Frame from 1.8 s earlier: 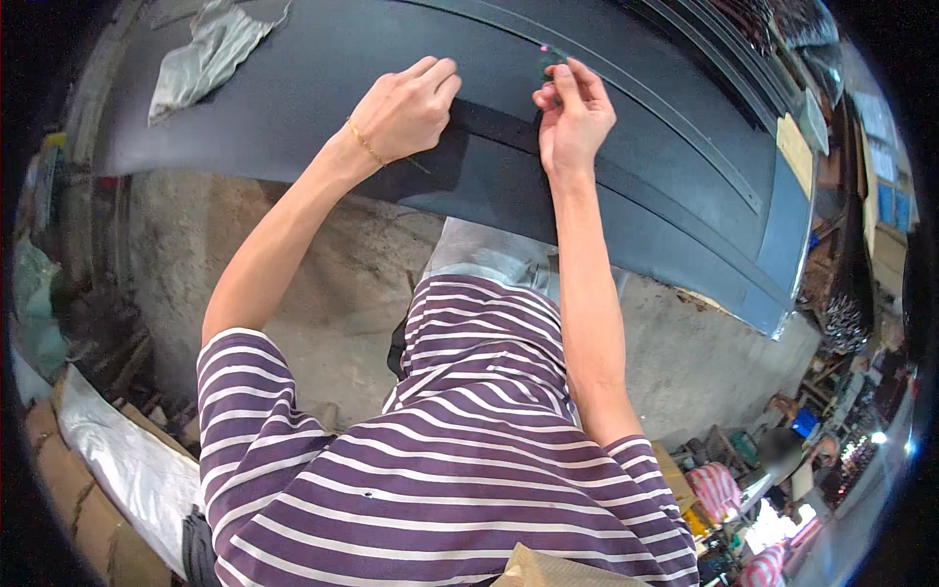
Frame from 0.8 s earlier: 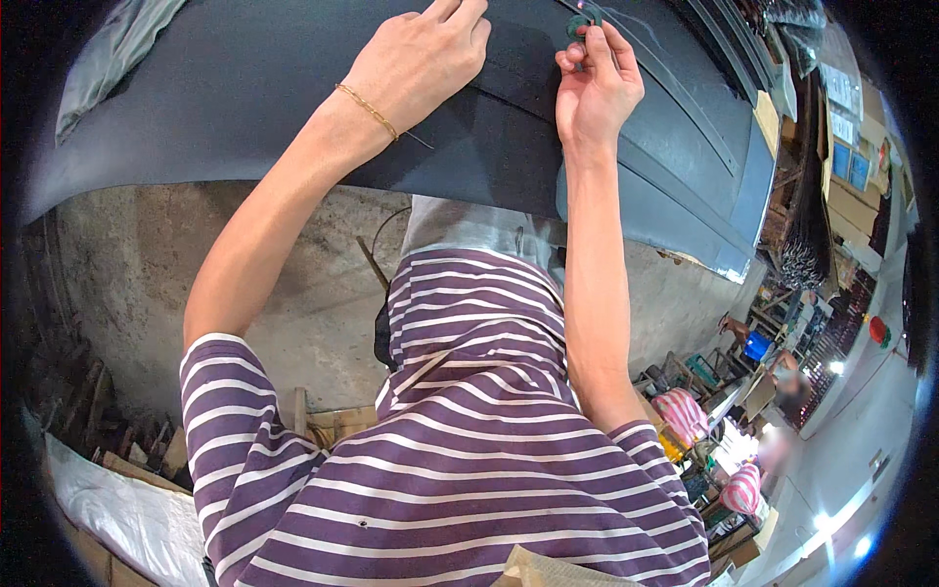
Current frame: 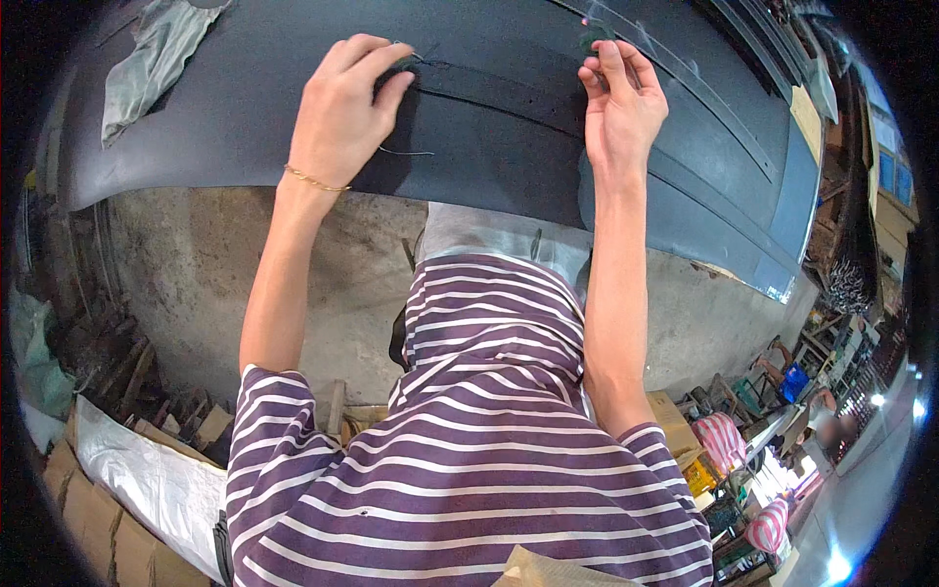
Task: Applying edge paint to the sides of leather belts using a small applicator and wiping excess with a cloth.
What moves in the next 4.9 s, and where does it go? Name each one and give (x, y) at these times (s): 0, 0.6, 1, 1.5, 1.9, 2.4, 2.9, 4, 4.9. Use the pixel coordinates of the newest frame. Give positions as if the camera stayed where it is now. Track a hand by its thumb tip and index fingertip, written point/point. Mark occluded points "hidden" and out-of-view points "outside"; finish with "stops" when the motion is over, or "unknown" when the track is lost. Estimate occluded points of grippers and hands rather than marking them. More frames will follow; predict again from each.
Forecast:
green smouldering incense coil: (596, 37) (609, 62) (621, 65) (611, 61) (479, 58) (466, 72) (466, 72) (666, 99) (686, 103)
black stitched leather belt: (654, 161) (656, 166) (608, 144) stops
light grey cloth: (151, 62) (151, 62) (151, 62) (151, 62) (151, 62) (151, 62) (151, 62) (164, 50) (213, 48)
left hand: (403, 65)/(406, 44) (422, 64)/(424, 55) (448, 74)/(452, 64) (431, 105)/(428, 88) (440, 109)/(435, 108) (443, 112)/(436, 116) (440, 111)/(434, 117) (183, 69)/(177, 50) (458, 104)/(479, 54)
right hand: (611, 48)/(612, 39) (624, 72)/(628, 63) (632, 75)/(637, 69) (621, 67)/(626, 56) (492, 51)/(490, 40) (480, 67)/(475, 57) (480, 66)/(477, 55) (681, 102)/(684, 90) (698, 110)/(702, 98)

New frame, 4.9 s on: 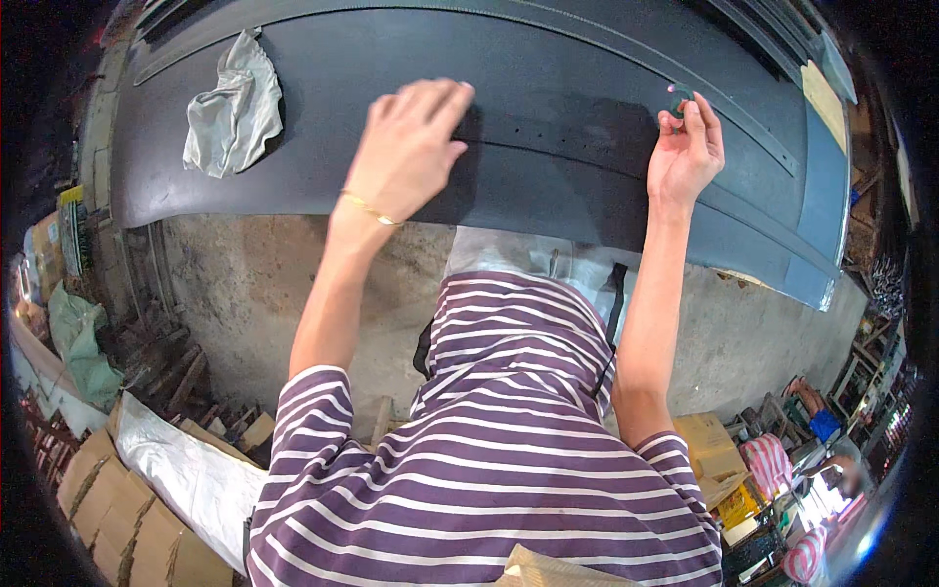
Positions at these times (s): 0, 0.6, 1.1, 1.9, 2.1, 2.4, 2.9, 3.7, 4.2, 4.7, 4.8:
green smouldering incense coil: (679, 101) (522, 87) (468, 65) (405, 76) (411, 75) (415, 72) (412, 76) (403, 112) (400, 112) (434, 59) (477, 45)
light grey cloth: (235, 112) (235, 112) (235, 112) (235, 112) (235, 112) (235, 112) (235, 112) (235, 112) (235, 112) (226, 104) (286, 76)
left hand: (452, 135)/(461, 87) (427, 156)/(420, 137) (385, 123)/(385, 117) (405, 135)/(387, 130) (407, 136)/(392, 132) (419, 156)/(416, 150) (416, 136)/(395, 142) (397, 144)/(393, 141) (395, 145)/(391, 142) (261, 129)/(245, 106) (316, 133)/(304, 98)
right hand: (693, 106)/(695, 93) (539, 81)/(539, 68) (485, 56)/(484, 48) (420, 67)/(419, 57) (424, 68)/(423, 58) (427, 65)/(426, 56) (424, 68)/(422, 59) (411, 103)/(408, 96) (409, 103)/(407, 96) (452, 52)/(449, 42) (486, 41)/(483, 27)

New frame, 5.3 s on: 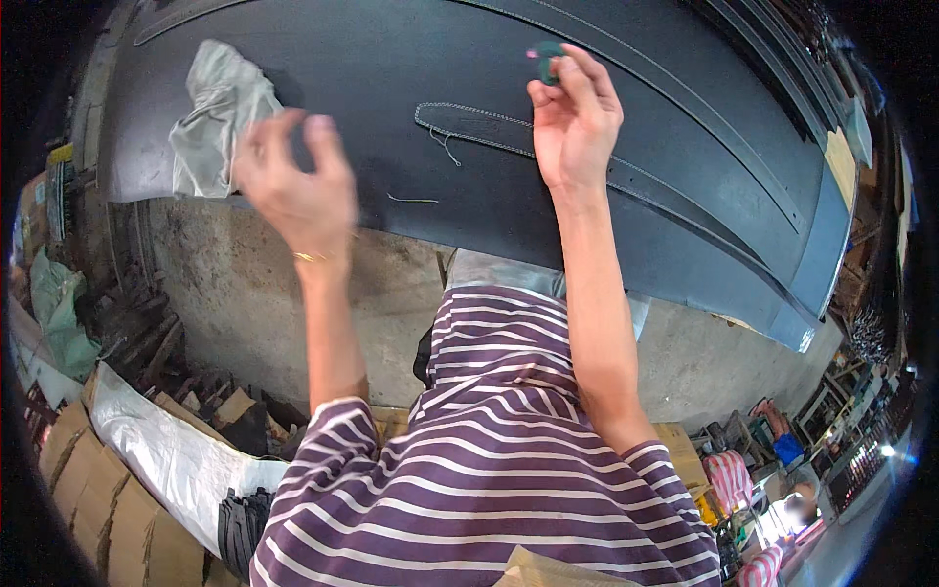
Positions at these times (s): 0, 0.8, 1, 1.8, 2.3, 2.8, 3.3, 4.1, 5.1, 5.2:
green smouldering incense coil: (546, 62) (447, 111) (447, 119) (447, 119) (444, 122) (444, 121) (446, 119) (489, 104) (471, 127) (468, 128)
left hand: (336, 120)/(309, 113) (437, 154)/(429, 159) (438, 156)/(429, 160) (439, 156)/(432, 160) (438, 156)/(431, 160) (436, 156)/(430, 162) (438, 161)/(431, 164) (460, 165)/(435, 147) (453, 160)/(447, 155) (453, 160)/(447, 155)
right hand: (572, 64)/(573, 48) (465, 101)/(461, 90) (459, 111)/(454, 101) (459, 112)/(453, 103) (458, 114)/(451, 104) (457, 112)/(453, 102) (459, 111)/(454, 101) (503, 96)/(501, 84) (489, 119)/(484, 105) (488, 123)/(481, 108)

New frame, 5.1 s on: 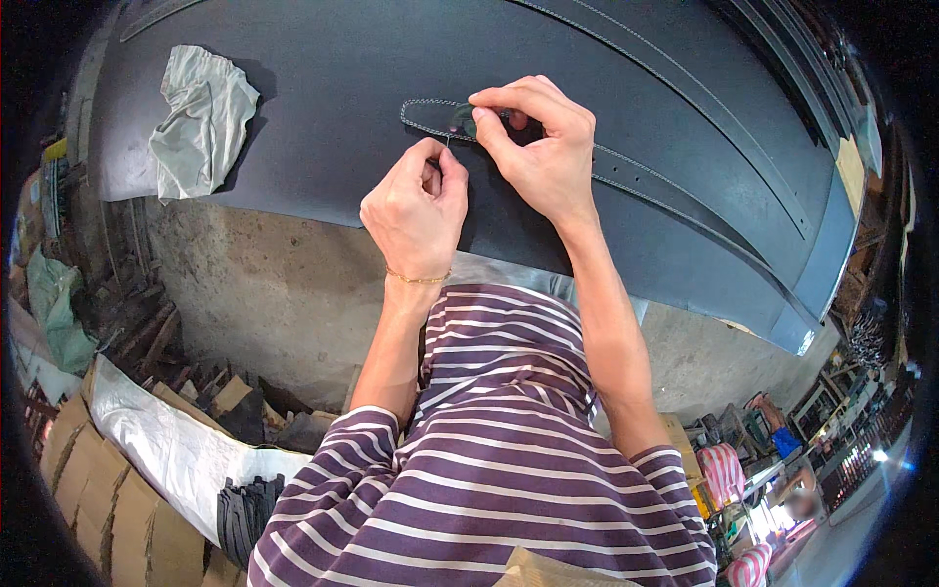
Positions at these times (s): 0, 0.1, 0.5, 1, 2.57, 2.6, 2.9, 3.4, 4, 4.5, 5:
green smouldering incense coil: (464, 120) (461, 121) (460, 123) (461, 125) (469, 125) (468, 124) (492, 85) (628, 88) (746, 149) (748, 325) (745, 318)
black stitched leather belt: (635, 176) (635, 176) (635, 176) (635, 176) (635, 176) (635, 176) (635, 176) (635, 176) (635, 176) (678, 143) (662, 132)
light grey cloth: (202, 120) (202, 120) (202, 120) (202, 120) (202, 120) (202, 120) (188, 120) (415, 105) (266, 123) stops
left hand: (445, 154)/(440, 149) (445, 154)/(439, 149) (443, 156)/(437, 150) (441, 155)/(438, 151) (438, 159)/(435, 159) (424, 157)/(421, 156) (214, 120)/(192, 102) (441, 148)/(431, 85) (492, 118)/(516, 86) (490, 105)/(501, 74) (488, 100)/(492, 70)
right hand: (484, 112)/(479, 97) (483, 116)/(476, 100) (480, 119)/(472, 105) (479, 119)/(471, 105) (483, 121)/(477, 106) (485, 119)/(479, 104) (516, 82)/(515, 65) (647, 92)/(651, 68) (748, 173)/(746, 148) (745, 333)/(746, 332) (739, 325)/(742, 322)

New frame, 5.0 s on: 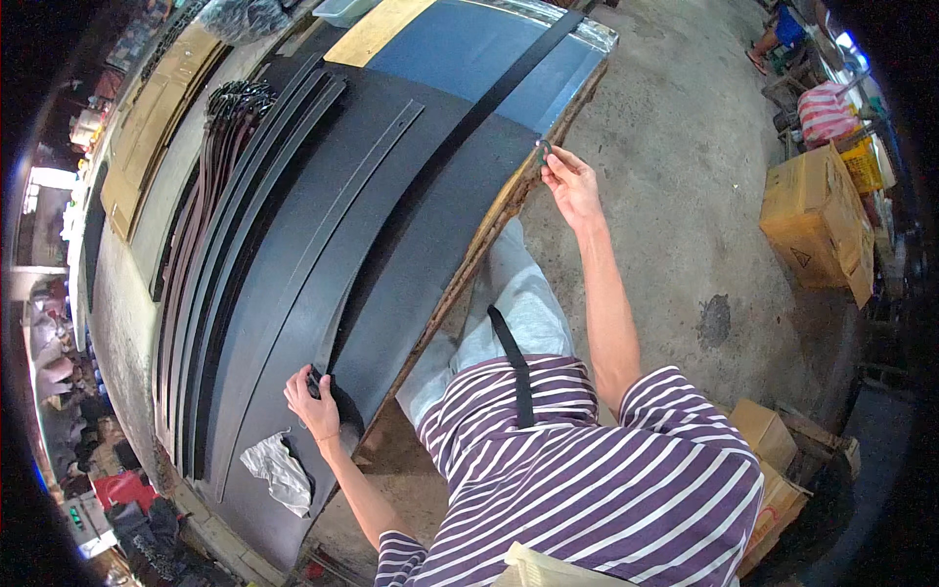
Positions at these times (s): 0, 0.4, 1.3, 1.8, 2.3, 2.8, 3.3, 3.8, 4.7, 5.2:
green smouldering incense coil: (543, 150) (558, 148) (545, 159) (623, 184) (669, 252) (663, 206) (340, 200) (342, 206) (324, 272) (325, 273)
black stitched leather belt: (384, 232) (367, 210) (375, 225) (375, 225) (375, 225) (375, 225) (371, 245) (361, 257) (346, 291) (346, 291)
light grey cloth: (279, 471) (279, 471) (286, 474) (326, 423) (549, 123) (263, 407) (270, 463) stops
left hand: (324, 375)/(308, 368) (281, 359)/(284, 377) (254, 435)/(242, 443) (336, 420)/(313, 425) (572, 126)/(576, 115) (245, 416)/(250, 399) (298, 388)/(269, 391) (301, 386)/(277, 377) (320, 420)/(300, 419) (323, 415)/(295, 422)
right hand: (551, 156)/(550, 151) (561, 149)/(562, 140) (558, 172)/(553, 165) (615, 196)/(620, 190) (663, 252)/(669, 247) (666, 208)/(667, 204) (346, 195)/(343, 188) (346, 203)/(342, 196) (328, 269)/(326, 264) (330, 268)/(328, 264)

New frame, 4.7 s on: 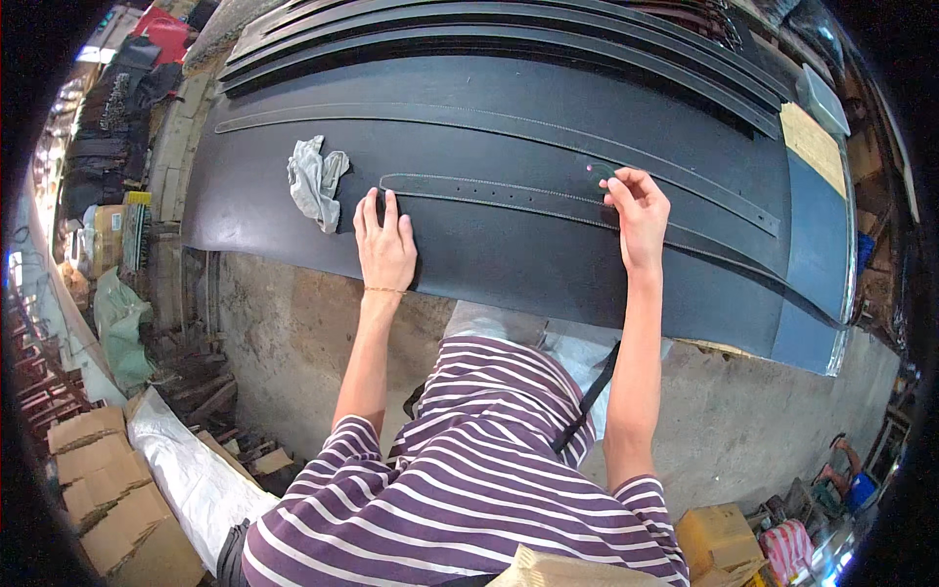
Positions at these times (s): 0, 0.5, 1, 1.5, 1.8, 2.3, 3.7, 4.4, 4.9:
green smouldering incense coil: (602, 173) (603, 175) (604, 171) (607, 175) (606, 174) hidden (423, 153) (422, 165) (421, 174)
black stitched leather belt: (594, 213) (594, 213) (594, 213) (594, 213) (594, 213) (594, 213) (554, 205) (554, 213) (554, 219)
left hand: (406, 216)/(392, 191) (411, 215)/(382, 184) (413, 215)/(388, 184) (415, 218)/(407, 188) (415, 217)/(403, 188) (415, 217)/(403, 189) (393, 182)/(394, 176) unknown

